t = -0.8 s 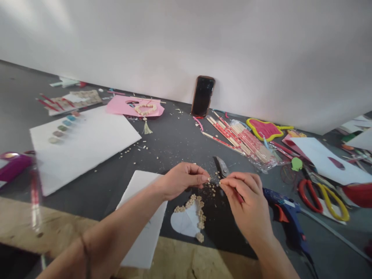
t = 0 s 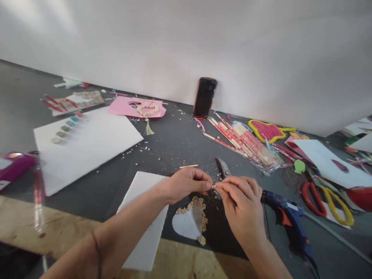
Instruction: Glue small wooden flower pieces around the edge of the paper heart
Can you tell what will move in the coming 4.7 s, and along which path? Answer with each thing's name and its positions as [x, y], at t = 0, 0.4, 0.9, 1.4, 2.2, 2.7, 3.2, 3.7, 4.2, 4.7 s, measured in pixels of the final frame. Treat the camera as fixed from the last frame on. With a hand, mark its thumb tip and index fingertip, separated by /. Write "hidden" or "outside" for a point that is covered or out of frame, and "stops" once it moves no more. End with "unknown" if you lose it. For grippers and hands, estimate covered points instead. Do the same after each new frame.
small wooden flower: [213, 187] [213, 186] [210, 183] [213, 185] [212, 183] [212, 185] [204, 171] [205, 170] [204, 167] [204, 167]
left hand: [218, 185]/[214, 188] [217, 186]/[214, 188] [216, 184]/[214, 186] [218, 185]/[214, 187] [216, 181]/[213, 183] [218, 184]/[214, 187] [210, 167]/[205, 172] stops
right hand: [221, 185]/[218, 185] [221, 185]/[218, 185] [225, 186]/[221, 186] [222, 185]/[218, 185] [220, 187]/[217, 189] [236, 182]/[232, 182] [219, 180]/[217, 179] [220, 179]/[217, 178] [217, 182]/[214, 180] [215, 179]/[212, 178]

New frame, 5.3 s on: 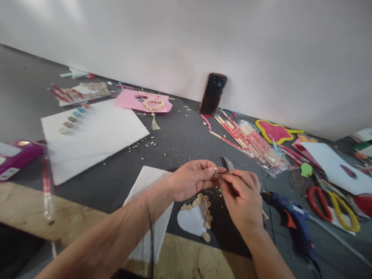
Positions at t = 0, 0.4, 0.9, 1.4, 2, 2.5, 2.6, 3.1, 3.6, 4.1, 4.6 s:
small wooden flower: [214, 169] [214, 167] [215, 169] [222, 178] [224, 180] [229, 179] [229, 180] [227, 182] stops
left hand: [221, 167]/[214, 172] [220, 166]/[214, 170] [221, 167]/[216, 172] [222, 175]/[221, 177] [221, 176]/[221, 179] [224, 178]/[222, 180] [224, 179]/[223, 181] [225, 180]/[223, 182] [227, 182]/[223, 178] [228, 184]/[225, 186] [228, 183]/[224, 185]
right hand: [224, 178]/[220, 177] [222, 180]/[220, 175] [228, 180]/[224, 174] [228, 179]/[226, 174] [228, 181]/[224, 179] [230, 182]/[231, 178] [230, 184]/[231, 180] [229, 187]/[229, 184] [231, 188]/[234, 185] [228, 188]/[230, 181] [228, 188]/[227, 181]

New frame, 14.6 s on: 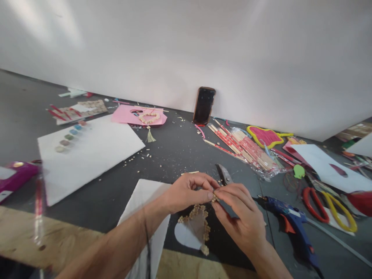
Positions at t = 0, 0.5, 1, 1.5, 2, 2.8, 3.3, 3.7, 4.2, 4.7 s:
blue hot glue gun: [291, 220] [291, 220] [291, 220] [291, 220] [291, 220] [291, 220] [293, 222] [323, 243] [301, 242] [298, 241]
small wooden flower: [214, 198] [216, 199] [215, 192] [226, 189] [201, 165] stops
left hand: [217, 195]/[215, 200] [216, 197]/[217, 200] [216, 198]/[215, 196] [208, 174]/[212, 180] [188, 160]/[189, 156] [209, 185]/[213, 183] [211, 188]/[213, 190] [213, 191]/[217, 193] [224, 196]/[222, 197] [226, 193]/[222, 198]
right hand: [217, 201]/[212, 196] [221, 201]/[215, 197] [221, 200]/[217, 189] [229, 193]/[227, 189] [203, 167]/[200, 166] [306, 237]/[303, 231] [299, 236]/[297, 232] [303, 256]/[295, 240] [281, 250]/[279, 242] [280, 252]/[275, 246]

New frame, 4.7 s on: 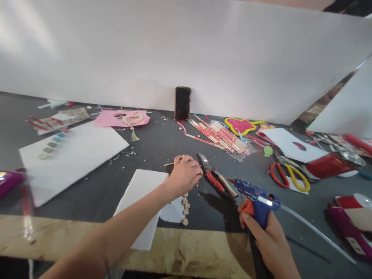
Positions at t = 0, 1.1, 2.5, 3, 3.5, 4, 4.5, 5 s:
blue hot glue gun: [259, 201] [228, 186] [229, 187] [228, 187] [227, 186] [226, 188] [241, 187] [276, 203]
left hand: [202, 173]/[200, 179] [193, 165]/[192, 165] [194, 165]/[193, 166] [193, 165]/[192, 166] [194, 166]/[192, 166] [193, 165]/[192, 165] [188, 160]/[188, 161] [188, 164]/[188, 164]
right hand: [243, 210]/[243, 208] [219, 196]/[216, 197] [219, 196]/[215, 197] [217, 193]/[215, 196] [217, 193]/[214, 196] [217, 194]/[214, 196] [243, 200]/[234, 193] [270, 218]/[264, 208]

